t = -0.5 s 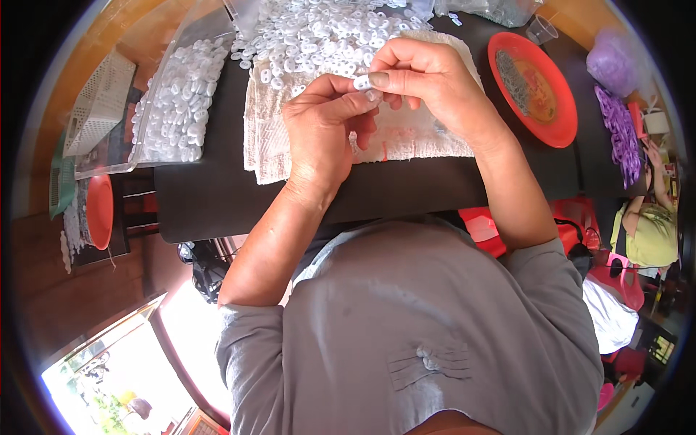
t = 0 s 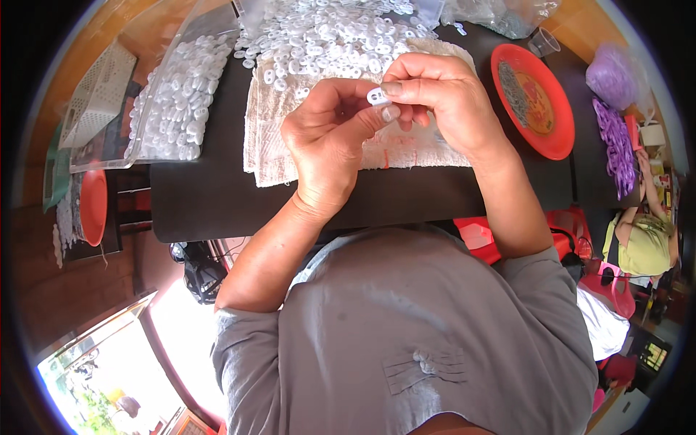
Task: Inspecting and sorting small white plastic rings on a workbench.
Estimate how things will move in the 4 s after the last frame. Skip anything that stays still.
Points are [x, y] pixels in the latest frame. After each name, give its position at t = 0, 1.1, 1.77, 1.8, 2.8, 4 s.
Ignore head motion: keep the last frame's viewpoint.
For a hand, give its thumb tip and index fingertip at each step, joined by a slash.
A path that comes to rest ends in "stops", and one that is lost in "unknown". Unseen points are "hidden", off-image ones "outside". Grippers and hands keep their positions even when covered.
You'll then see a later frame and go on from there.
tiny metal wire clip: hidden hidden [424, 44] [420, 50] [381, 64] [371, 66]
left hand: [388, 109]/[374, 94] [142, 112]/[134, 129] [277, 88]/[276, 85] [286, 91]/[283, 88] [353, 64]/[353, 67] [364, 69]/[367, 69]
right hand: [390, 85]/[387, 98] [422, 54]/[416, 65] [439, 47]/[432, 52] [436, 52]/[431, 58] [394, 70]/[397, 71] [387, 68]/[377, 59]

